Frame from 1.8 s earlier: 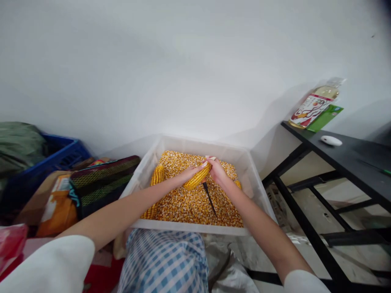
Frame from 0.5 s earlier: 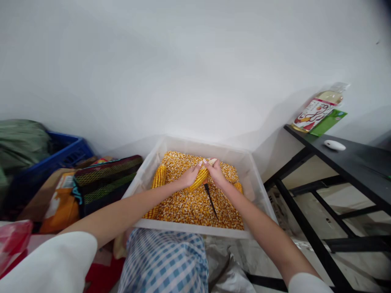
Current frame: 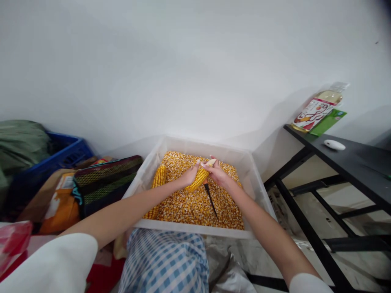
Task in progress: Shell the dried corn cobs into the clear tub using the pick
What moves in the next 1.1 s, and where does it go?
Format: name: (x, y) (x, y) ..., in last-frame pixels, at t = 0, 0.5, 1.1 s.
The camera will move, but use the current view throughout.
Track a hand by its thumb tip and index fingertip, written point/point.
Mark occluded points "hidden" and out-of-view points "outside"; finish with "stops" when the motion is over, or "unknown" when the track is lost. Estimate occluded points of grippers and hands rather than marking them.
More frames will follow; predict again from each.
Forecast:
dried yellow corn cob: (199, 177) (200, 174) (195, 153)
right hand: (204, 166)/(209, 158) (206, 164)/(213, 157) (215, 156)/(209, 160)

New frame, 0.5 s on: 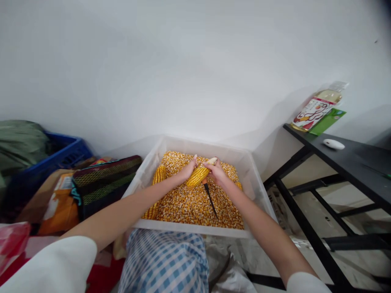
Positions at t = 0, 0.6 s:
dried yellow corn cob: (199, 174) (195, 152)
right hand: (205, 164)/(212, 157) (214, 156)/(209, 160)

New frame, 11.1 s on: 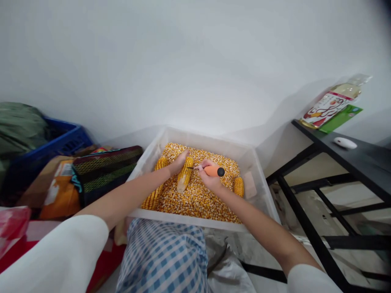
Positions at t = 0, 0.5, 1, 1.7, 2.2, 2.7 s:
orange-handled pick: (205, 169) (212, 164) (218, 158) (210, 168) (205, 172) (211, 165)
right hand: (199, 168)/(201, 172) (206, 162)/(209, 163) (216, 154)/(217, 156) (204, 166)/(206, 169) (200, 174)/(201, 175) (206, 165)/(209, 165)

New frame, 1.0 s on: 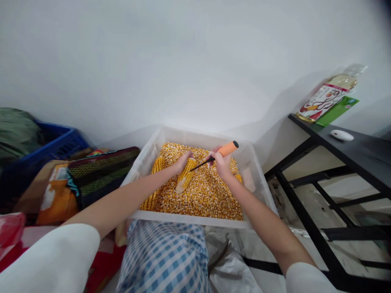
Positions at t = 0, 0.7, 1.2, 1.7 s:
orange-handled pick: (214, 156) (207, 167) (201, 171) (207, 163)
right hand: (212, 152)/(213, 154) (200, 165)/(202, 167) (196, 173)/(197, 174) (202, 163)/(205, 163)

